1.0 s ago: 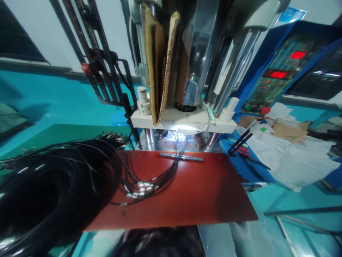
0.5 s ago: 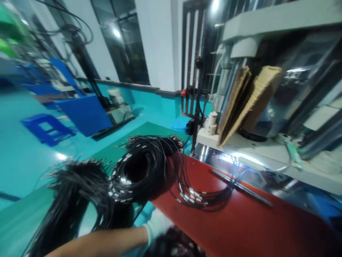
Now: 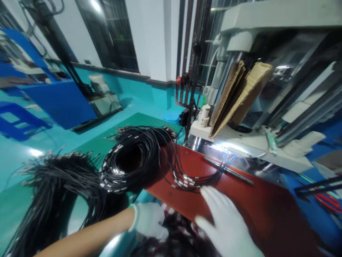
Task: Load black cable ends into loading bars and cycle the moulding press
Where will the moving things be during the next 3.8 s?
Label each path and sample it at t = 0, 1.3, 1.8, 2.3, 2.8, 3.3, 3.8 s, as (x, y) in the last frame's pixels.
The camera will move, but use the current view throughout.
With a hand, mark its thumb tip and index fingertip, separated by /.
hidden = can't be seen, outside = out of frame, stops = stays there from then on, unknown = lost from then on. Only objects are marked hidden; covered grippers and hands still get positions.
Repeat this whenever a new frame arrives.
bunch of black cables: hidden (234, 137) outside outside (258, 231) (260, 243) (263, 246)
metal loading bar: (229, 171) (229, 171) (229, 171) (229, 171) (229, 171) (226, 173) (195, 165)
right hand: (197, 207)/(200, 187) (237, 198)/(242, 133) outside (306, 238)/(294, 255) (233, 194)/(227, 198) (225, 195)/(226, 207) (223, 196)/(227, 212)

